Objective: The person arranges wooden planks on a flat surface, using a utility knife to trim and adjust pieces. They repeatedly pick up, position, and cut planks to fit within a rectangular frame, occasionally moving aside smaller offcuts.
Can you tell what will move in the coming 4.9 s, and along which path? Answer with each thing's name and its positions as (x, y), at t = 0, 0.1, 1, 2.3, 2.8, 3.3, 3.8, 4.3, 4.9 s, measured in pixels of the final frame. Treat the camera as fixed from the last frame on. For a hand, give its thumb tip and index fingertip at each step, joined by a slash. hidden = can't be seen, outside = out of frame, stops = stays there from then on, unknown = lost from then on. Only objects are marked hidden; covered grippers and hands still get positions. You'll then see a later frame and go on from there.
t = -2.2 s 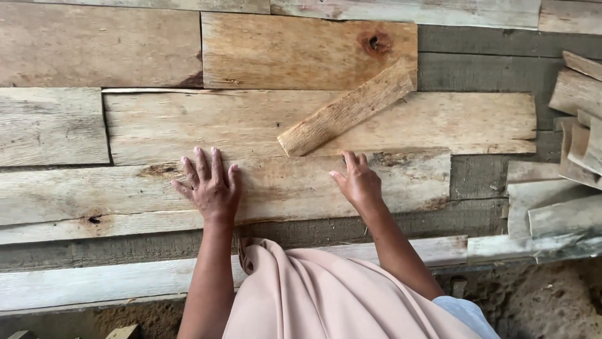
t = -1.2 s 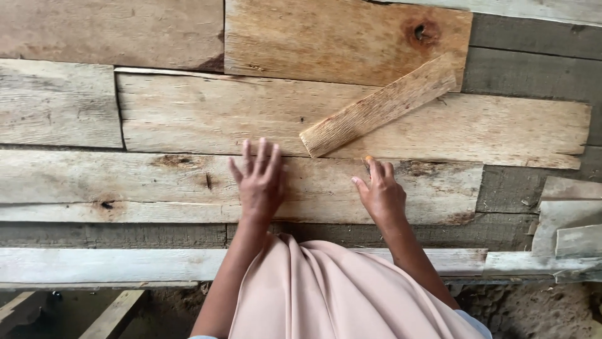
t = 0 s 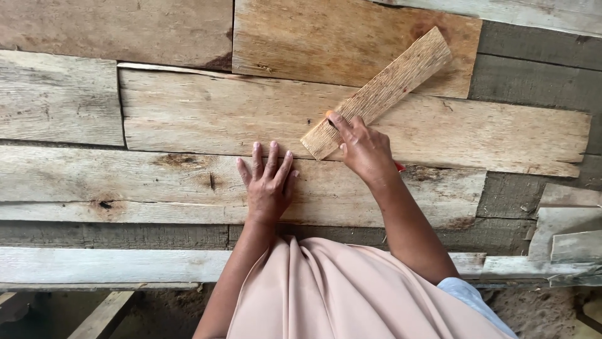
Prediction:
narrow wooden strip: (377, 93) (377, 93) (391, 108) stops
red utility knife: (367, 146) (371, 145) (384, 130) (381, 205) (382, 206) (405, 202) (414, 215) (417, 216) (418, 225)
long pale knotted veneer plank: (219, 188) (220, 189) (220, 189) (223, 187) (224, 188) (225, 190) (232, 190) stops
left hand: (295, 173)/(292, 154) (295, 173)/(292, 154) (295, 173)/(292, 154) (293, 173)/(290, 152) (293, 173)/(290, 153) (311, 178)/(315, 156) (336, 185)/(331, 159) stops
right hand: (347, 148)/(331, 118) (346, 145)/(333, 118) (352, 140)/(351, 100) (353, 195)/(371, 167) (353, 196)/(373, 169) (384, 188)/(407, 170) (392, 194)/(411, 173) (401, 206)/(423, 186) (413, 217)/(427, 196)

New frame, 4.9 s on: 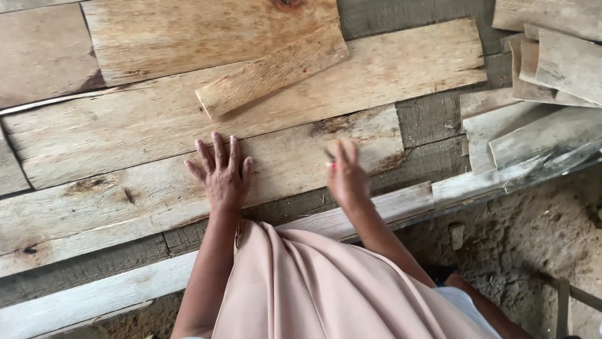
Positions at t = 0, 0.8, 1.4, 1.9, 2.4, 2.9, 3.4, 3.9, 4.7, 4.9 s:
red utility knife: (339, 171) (260, 182) (207, 195) (92, 170) (2, 132) (3, 128) (5, 128) (4, 128) outside outside
short gray-streaked veneer plank: (9, 168) (9, 168) (9, 168) (9, 168) (7, 158) (11, 162) outside outside outside outside
left hand: (249, 158)/(234, 137) (177, 179)/(148, 164) (57, 212)/(25, 205) outside outside outside outside outside outside outside
right hand: (331, 165)/(338, 142) (249, 189)/(247, 164) (184, 205)/(181, 177) (76, 182)/(79, 156) outside outside outside outside outside outside

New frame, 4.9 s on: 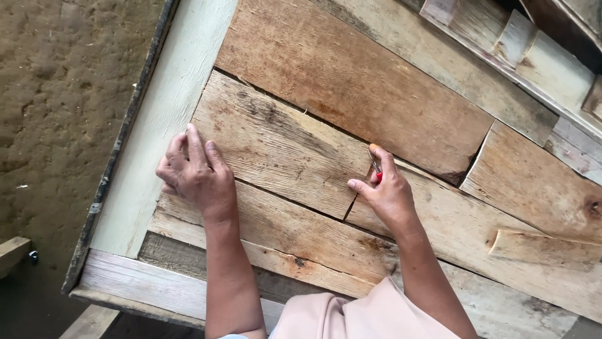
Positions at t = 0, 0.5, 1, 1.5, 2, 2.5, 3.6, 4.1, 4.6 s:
narrow wooden strip: (547, 249) (547, 249) (547, 249) (547, 249) (547, 249) (549, 250) (543, 306) (549, 323) (553, 316)
red utility knife: (379, 175) (377, 175) (376, 182) (390, 264) (519, 283) (518, 260) outside outside outside
left hand: (207, 143)/(192, 127) (209, 142)/(192, 128) (215, 142)/(198, 128) (370, 255)/(376, 241) (454, 306)/(465, 284) (475, 292)/(475, 270) (529, 325)/(530, 310) (578, 324)/(572, 300) outside/(566, 335)
right hand: (350, 185)/(372, 150) (349, 182)/(373, 148) (354, 188)/(373, 151) (382, 268)/(389, 261) (508, 276)/(528, 261) (512, 259)/(516, 236) outside outside outside

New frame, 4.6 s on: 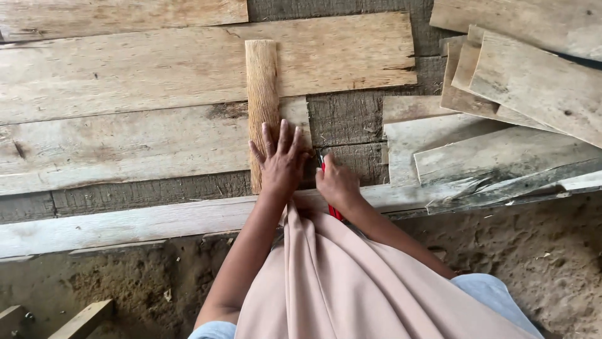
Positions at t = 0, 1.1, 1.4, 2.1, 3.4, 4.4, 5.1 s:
narrow wooden strip: (265, 117) (267, 111) (260, 119) (256, 133) (278, 133) (276, 108) (276, 105)
red utility knife: (326, 181) (309, 176) (299, 185) (320, 152) (307, 183) (305, 189) (303, 186)
left hand: (307, 154)/(299, 130) (267, 134)/(238, 103) (252, 123)/(251, 118) (247, 143)/(246, 135) (268, 144)/(265, 137) (287, 137)/(277, 105) (287, 137)/(277, 104)
right hand: (317, 170)/(327, 164) (294, 173)/(305, 169) (278, 176)/(290, 162) (305, 153)/(321, 145) (293, 178)/(306, 172) (293, 193)/(306, 182) (290, 191)/(305, 179)

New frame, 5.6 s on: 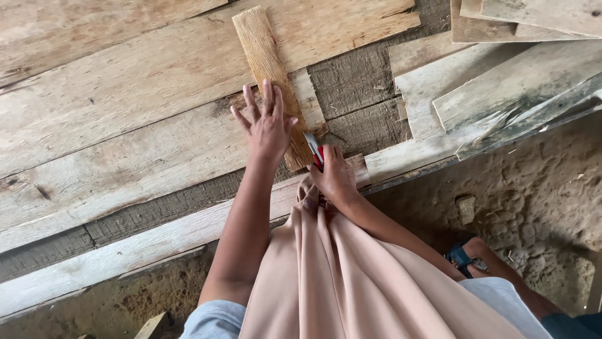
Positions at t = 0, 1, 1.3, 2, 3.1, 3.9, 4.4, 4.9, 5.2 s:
red utility knife: (320, 160) (327, 148) (333, 147) (324, 145) (304, 96) (321, 100) (299, 95) (297, 94) (303, 106)
left hand: (293, 117)/(279, 87) (300, 138)/(280, 90) (303, 138)/(277, 91) (303, 137)/(278, 89) (301, 138)/(278, 89) (295, 139)/(282, 84) (287, 136)/(285, 88) (276, 132)/(285, 88) (277, 132)/(286, 89)
right hand: (312, 167)/(322, 154) (316, 139)/(323, 140) (320, 141)/(330, 133) (309, 153)/(323, 141) (294, 99)/(297, 85) (313, 91)/(316, 91) (295, 101)/(304, 99) (296, 101)/(303, 95) (300, 109)/(308, 102)

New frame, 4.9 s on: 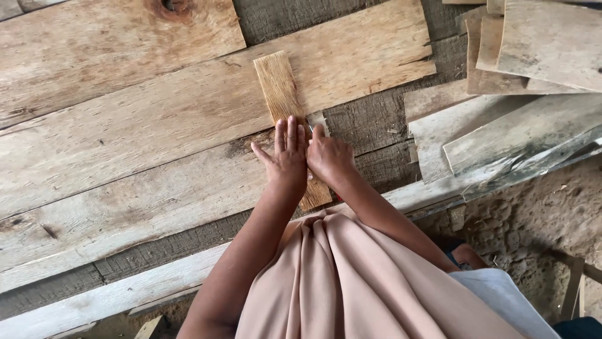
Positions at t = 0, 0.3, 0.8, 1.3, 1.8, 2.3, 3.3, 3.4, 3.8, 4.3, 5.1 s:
red utility knife: (312, 135) (317, 146) (326, 177) (335, 197) (315, 140) (315, 140) (331, 191) (330, 192) (334, 197) (320, 140) (320, 157)
left hand: (291, 173)/(301, 130) (292, 173)/(301, 130) (289, 172)/(301, 128) (291, 174)/(302, 128) (305, 179)/(302, 129) (295, 180)/(301, 129) (296, 176)/(302, 126) (293, 175)/(301, 126) (297, 175)/(301, 126) (299, 179)/(301, 130) (303, 179)/(300, 128)
right hand: (312, 143)/(318, 135) (315, 150)/(322, 141) (327, 182)/(332, 171) (331, 210)/(337, 201) (316, 145)/(320, 138) (312, 144)/(320, 138) (331, 201)/(335, 194) (332, 201)/(335, 194) (333, 210)/(338, 202) (319, 147)/(325, 140) (322, 165)/(327, 153)

